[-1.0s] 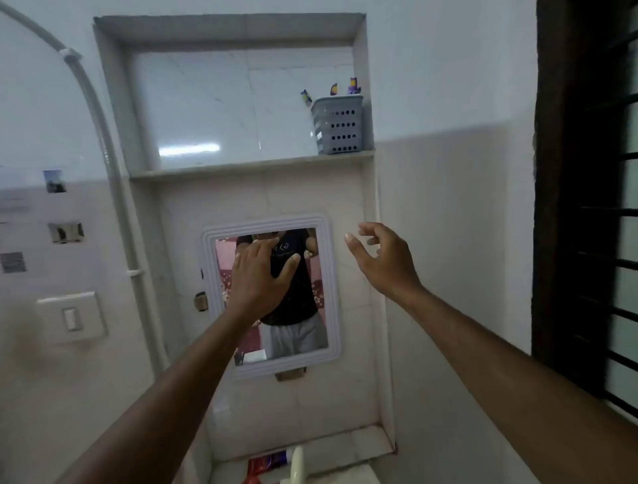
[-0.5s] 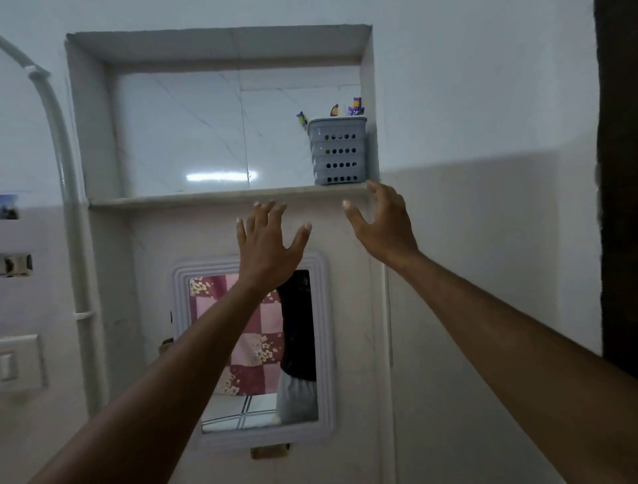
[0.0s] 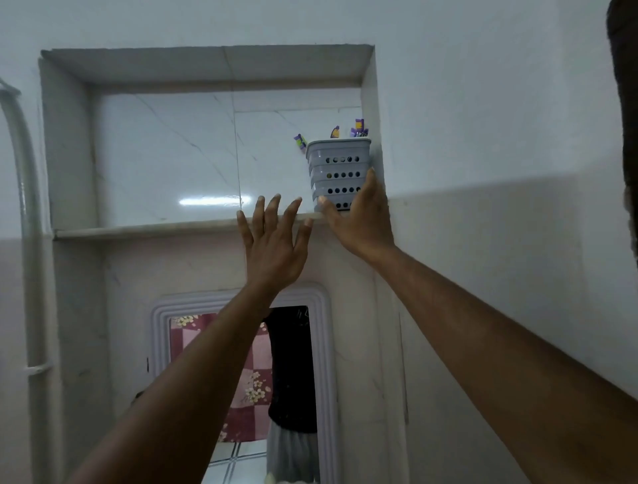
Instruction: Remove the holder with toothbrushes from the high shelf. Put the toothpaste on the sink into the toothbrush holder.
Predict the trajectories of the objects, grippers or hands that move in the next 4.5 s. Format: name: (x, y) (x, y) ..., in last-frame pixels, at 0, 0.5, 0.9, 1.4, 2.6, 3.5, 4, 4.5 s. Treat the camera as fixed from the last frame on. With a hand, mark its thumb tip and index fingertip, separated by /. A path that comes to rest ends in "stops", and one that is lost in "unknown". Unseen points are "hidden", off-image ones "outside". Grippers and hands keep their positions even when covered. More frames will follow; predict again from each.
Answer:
gray perforated toothbrush holder: (339, 174) (346, 170) (360, 177) (368, 303) outside outside outside outside
left hand: (305, 223)/(295, 200) (298, 219)/(294, 198) (296, 219)/(292, 200) (304, 315)/(294, 290) outside outside outside outside
right hand: (321, 197)/(373, 167) (317, 196)/(386, 157) (318, 177)/(401, 140) (326, 303)/(403, 264) outside outside outside outside

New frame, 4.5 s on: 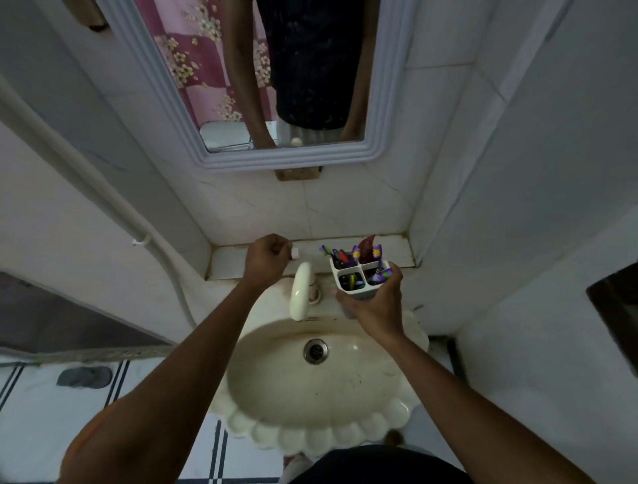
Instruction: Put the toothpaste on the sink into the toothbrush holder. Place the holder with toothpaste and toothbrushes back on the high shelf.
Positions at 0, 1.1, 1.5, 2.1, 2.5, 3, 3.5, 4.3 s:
gray perforated toothbrush holder: (360, 277) (361, 279) (362, 283) (363, 286) (379, 264) (426, 203) hidden hidden
red toothpaste tube: (366, 250) (367, 249) (371, 251) (372, 257) (388, 221) (457, 104) hidden hidden
red and purple toothpaste tube: (282, 253) (292, 240) (343, 267) (357, 290) (368, 249) (415, 156) hidden hidden
left hand: (287, 245)/(288, 246) (299, 246)/(293, 227) (332, 266)/(334, 250) (328, 253)/(329, 252) (319, 243)/(307, 226) (332, 183)/(315, 145) unknown
right hand: (336, 295)/(382, 266) (332, 294)/(380, 263) (332, 297)/(382, 266) (336, 304)/(387, 273) (348, 270)/(407, 241) (383, 189)/(493, 144) unknown

